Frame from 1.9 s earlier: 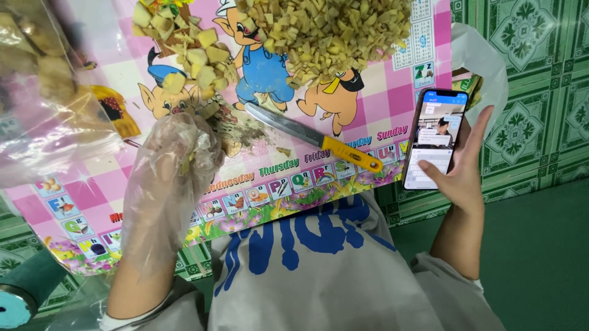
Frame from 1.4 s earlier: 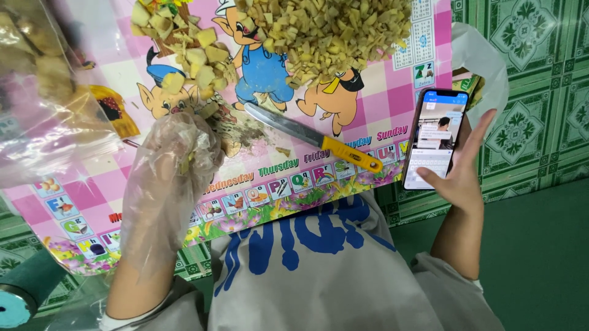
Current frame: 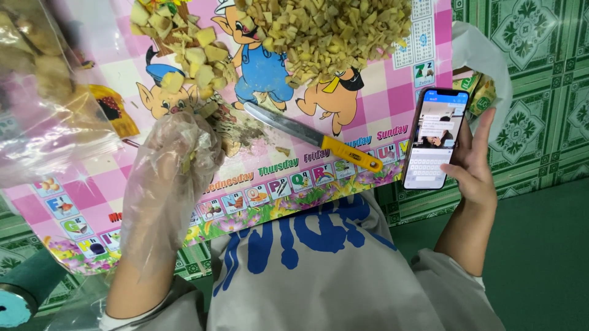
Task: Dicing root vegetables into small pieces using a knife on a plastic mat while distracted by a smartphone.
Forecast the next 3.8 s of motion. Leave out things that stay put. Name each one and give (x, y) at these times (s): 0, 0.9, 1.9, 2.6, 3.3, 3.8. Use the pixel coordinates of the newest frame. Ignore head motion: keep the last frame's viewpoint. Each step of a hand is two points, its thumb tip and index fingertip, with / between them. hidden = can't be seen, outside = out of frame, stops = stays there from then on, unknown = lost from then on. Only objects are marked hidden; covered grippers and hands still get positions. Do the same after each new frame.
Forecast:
left hand: (185, 143)/(185, 137) (176, 155)/(181, 131) (182, 145)/(180, 130) (185, 143)/(183, 134) (184, 147)/(187, 131) (204, 155)/(202, 148)
right hand: (442, 172)/(487, 109) (444, 177)/(492, 110) (424, 168)/(483, 113) (447, 165)/(487, 109) (445, 161)/(486, 108) (462, 149)/(494, 118)

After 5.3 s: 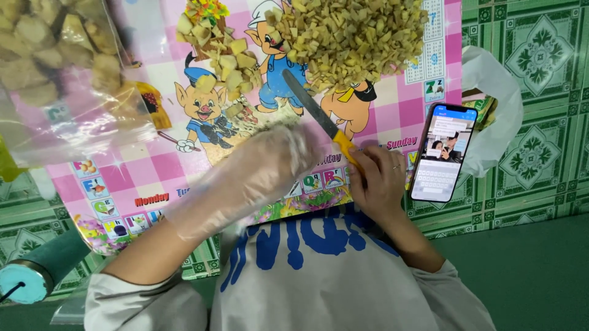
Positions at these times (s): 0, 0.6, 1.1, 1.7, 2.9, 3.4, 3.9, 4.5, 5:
yellow-handled knife: (337, 135) (335, 137) (334, 136) (322, 145) (316, 151) (320, 137) (356, 157) (348, 172) (348, 172)
left hand: (300, 137)/(297, 136) outside/(351, 20) (224, 8)/(241, 17) (320, 28)/(330, 21) (373, 8)/(355, 50) (246, 137)/(251, 134) (278, 175)/(263, 137) (274, 181)/(269, 133) (276, 180)/(270, 134)
right hand: (350, 163)/(350, 148) (351, 163)/(354, 149) (351, 162)/(354, 148) (345, 165)/(348, 151) (345, 165)/(349, 152) (350, 159)/(350, 144) (382, 175)/(386, 151) (379, 180)/(386, 171) (380, 177)/(387, 167)

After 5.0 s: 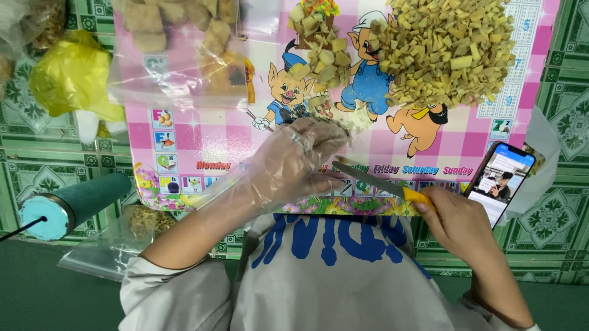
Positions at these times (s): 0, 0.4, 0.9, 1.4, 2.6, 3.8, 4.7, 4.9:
yellow-handled knife: (403, 192) (401, 190) (397, 193) (396, 191) (392, 185) (396, 181) stops
left hand: (337, 183)/(345, 140) (339, 184)/(345, 143) (338, 183)/(341, 146) (340, 178)/(344, 145) (352, 153)/(344, 149) (330, 181)/(341, 145) (332, 182)/(339, 147) (334, 183)/(343, 145)
right hand: (420, 204)/(428, 196) (416, 204)/(421, 187) (411, 208)/(421, 196) (407, 205)/(420, 191) (404, 201)/(410, 177) (414, 194)/(427, 184) (418, 192)/(419, 172) (414, 194)/(416, 175)

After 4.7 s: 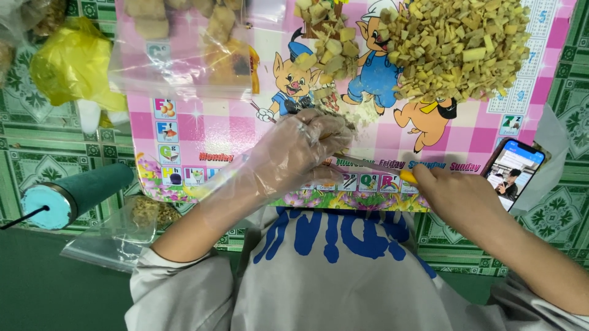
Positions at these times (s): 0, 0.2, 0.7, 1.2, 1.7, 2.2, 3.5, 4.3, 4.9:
yellow-handled knife: (399, 174) (399, 174) (390, 180) (404, 181) (395, 181) (390, 176) (408, 184) (400, 198) (424, 201)
left hand: (338, 175)/(346, 139) (340, 176)/(351, 137) (350, 165)/(343, 141) (337, 164)/(339, 133) (340, 169)/(339, 140) (340, 163)/(338, 144) (339, 173)/(347, 144) (341, 175)/(348, 144) (350, 168)/(361, 147)
right hand: (424, 188)/(426, 167) (420, 189)/(423, 170) (404, 192)/(406, 186) (418, 196)/(435, 191) (412, 195)/(422, 181) (401, 191)/(412, 169) (427, 196)/(440, 185) (418, 217)/(429, 206) (435, 219)/(447, 204)

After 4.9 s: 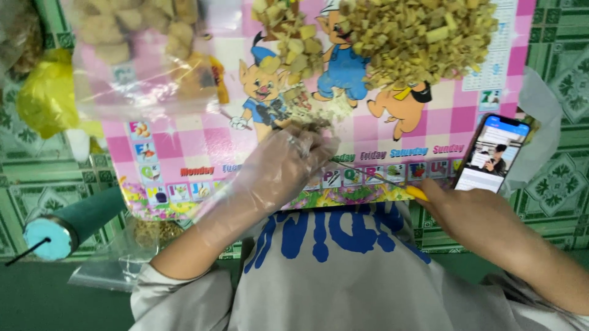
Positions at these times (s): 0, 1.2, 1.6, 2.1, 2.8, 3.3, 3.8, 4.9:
yellow-handled knife: (405, 188) (382, 150) stops
left hand: (325, 165)/(333, 142) (321, 160)/(312, 175) (316, 166)/(324, 173) (323, 175)/(327, 179) (310, 176)/(314, 171) (323, 155)/(323, 165) (419, 37)/(419, 38) (323, 148)/(344, 119)
right hand: (423, 204)/(434, 188) (391, 176)/(399, 169) (547, 182)/(525, 160) (560, 174)/(527, 151) (520, 170)/(545, 136) (466, 208)/(532, 149) (471, 206)/(534, 150) (468, 193)/(536, 150)

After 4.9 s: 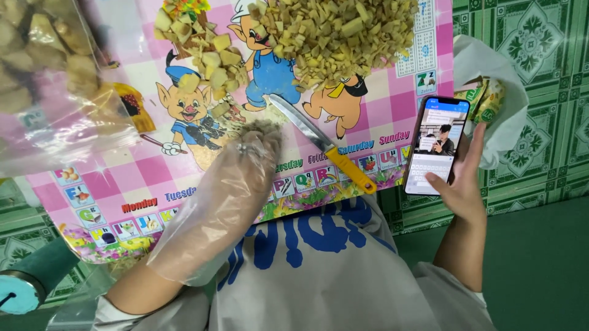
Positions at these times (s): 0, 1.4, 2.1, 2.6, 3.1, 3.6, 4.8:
left hand: (259, 164)/(274, 131) (262, 120)/(253, 116) (197, 103)/(179, 83) (201, 100)/(181, 77) (196, 102)/(181, 82) (198, 105)/(182, 85) (198, 102)/(185, 86)
right hand: (427, 175)/(480, 124) (441, 185)/(482, 123) (440, 176)/(483, 124) (429, 178)/(485, 126) (429, 176)/(488, 124) (439, 188)/(484, 123) (440, 187)/(485, 123)

